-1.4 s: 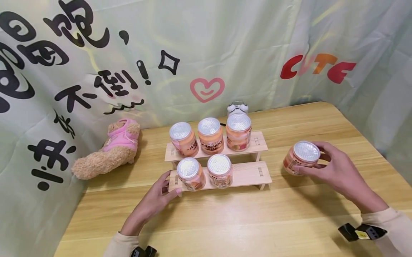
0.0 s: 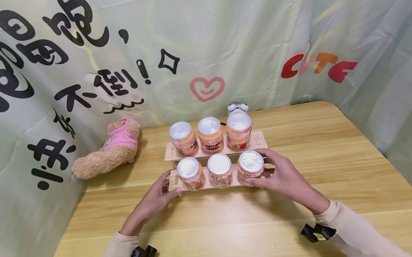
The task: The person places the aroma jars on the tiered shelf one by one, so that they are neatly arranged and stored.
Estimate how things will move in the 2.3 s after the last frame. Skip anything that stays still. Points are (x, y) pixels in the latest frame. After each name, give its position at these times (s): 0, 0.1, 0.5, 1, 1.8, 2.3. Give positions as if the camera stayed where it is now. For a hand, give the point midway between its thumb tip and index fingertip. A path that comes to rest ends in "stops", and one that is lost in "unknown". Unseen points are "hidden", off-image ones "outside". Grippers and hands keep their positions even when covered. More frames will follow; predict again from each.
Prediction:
left hand: (179, 179) (178, 179) (168, 179) (152, 184) (152, 183) unknown
right hand: (253, 168) (253, 168) (278, 168) (307, 168) (303, 171) (300, 170)

